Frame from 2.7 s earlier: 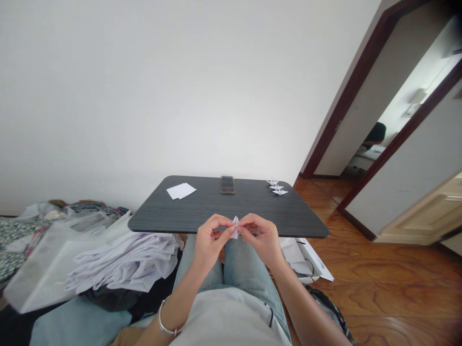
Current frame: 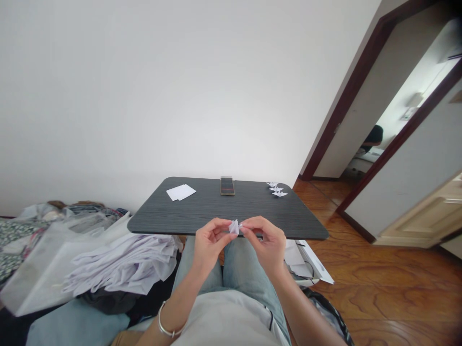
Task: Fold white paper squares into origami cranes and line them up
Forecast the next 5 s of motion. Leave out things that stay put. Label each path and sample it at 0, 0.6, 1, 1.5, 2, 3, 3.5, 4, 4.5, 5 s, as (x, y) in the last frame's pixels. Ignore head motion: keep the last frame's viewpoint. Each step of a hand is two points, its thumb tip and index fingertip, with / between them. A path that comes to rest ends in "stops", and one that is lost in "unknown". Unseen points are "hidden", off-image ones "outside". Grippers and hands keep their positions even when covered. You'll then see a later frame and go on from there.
left hand: (237, 235)/(232, 226) (237, 235)/(234, 232) (236, 235)/(235, 234) (236, 236)/(235, 235) (237, 237)/(235, 234) (238, 236)/(236, 237) (238, 235)/(236, 236) (237, 235)/(235, 235) (237, 234)/(234, 234) (236, 231)/(229, 230)

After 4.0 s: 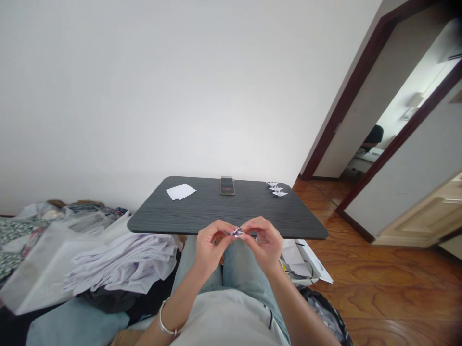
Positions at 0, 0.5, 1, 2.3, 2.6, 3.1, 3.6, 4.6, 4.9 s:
right hand: (242, 234)/(246, 229) (240, 231)/(239, 234) (241, 223)/(236, 229) (238, 224)/(236, 228) (238, 221)/(237, 228) (237, 222)/(238, 231) (236, 225)/(238, 232) (234, 225)/(236, 232) (237, 222)/(236, 226)

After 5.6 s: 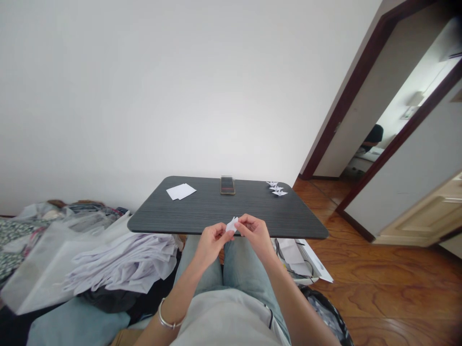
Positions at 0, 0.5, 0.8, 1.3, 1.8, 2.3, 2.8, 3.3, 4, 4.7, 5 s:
left hand: (235, 231)/(232, 239) (232, 227)/(231, 234) (229, 226)/(226, 237) (231, 227)/(228, 234) (231, 226)/(228, 228) (229, 222)/(229, 230) (232, 224)/(230, 230) (231, 224)/(227, 229) (233, 226)/(229, 232) stops

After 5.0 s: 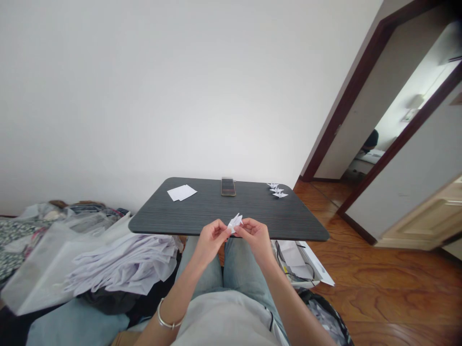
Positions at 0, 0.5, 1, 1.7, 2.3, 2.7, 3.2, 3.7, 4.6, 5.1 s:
left hand: (234, 230)/(228, 235) (230, 224)/(227, 231) (230, 225)/(228, 224) (230, 223)/(226, 230) (228, 224)/(230, 223) (236, 232)/(235, 224) (230, 226)/(227, 224) (233, 228)/(228, 228) (233, 229)/(234, 229) (231, 227)/(234, 228)

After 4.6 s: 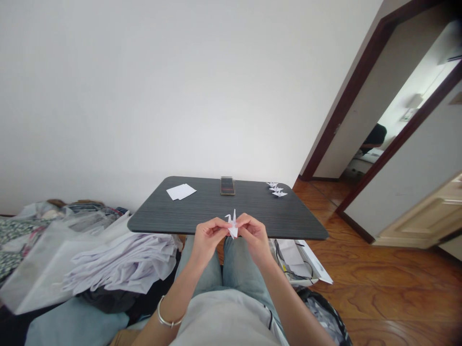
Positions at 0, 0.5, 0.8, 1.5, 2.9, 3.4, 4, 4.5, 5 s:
left hand: (232, 228)/(232, 228) (230, 226)/(233, 227) (232, 228)/(225, 229) (233, 230)/(224, 228) (220, 219)/(228, 226) (228, 226)/(221, 236) stops
right hand: (236, 226)/(237, 229) (237, 227)/(237, 231) (239, 226)/(237, 228) (233, 229)/(234, 235) (236, 230)/(236, 239) (239, 226)/(244, 237) (242, 227)/(249, 239) (243, 228)/(250, 240) (239, 226)/(246, 236)

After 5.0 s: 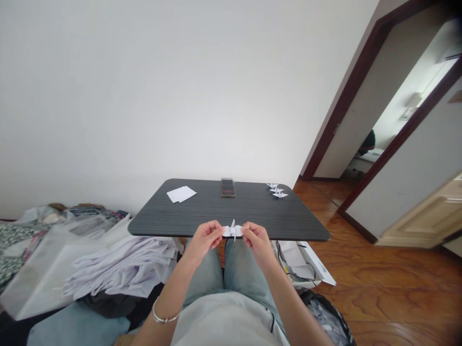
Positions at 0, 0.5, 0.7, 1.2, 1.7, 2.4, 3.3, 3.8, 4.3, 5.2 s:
left hand: (227, 226)/(220, 236) (231, 228)/(225, 237) (230, 228)/(224, 238) (229, 227)/(222, 238) (227, 228)/(222, 238) (227, 226)/(220, 236) (223, 226)/(218, 234) (219, 221)/(216, 231) (222, 228)/(220, 224) (222, 231)/(226, 233)
right hand: (241, 227)/(247, 237) (236, 229)/(243, 238) (237, 229)/(244, 239) (239, 229)/(246, 241) (241, 227)/(246, 241) (242, 224)/(248, 237) (247, 219)/(250, 232) (240, 226)/(239, 225) (243, 224)/(242, 225) (237, 222)/(236, 222)

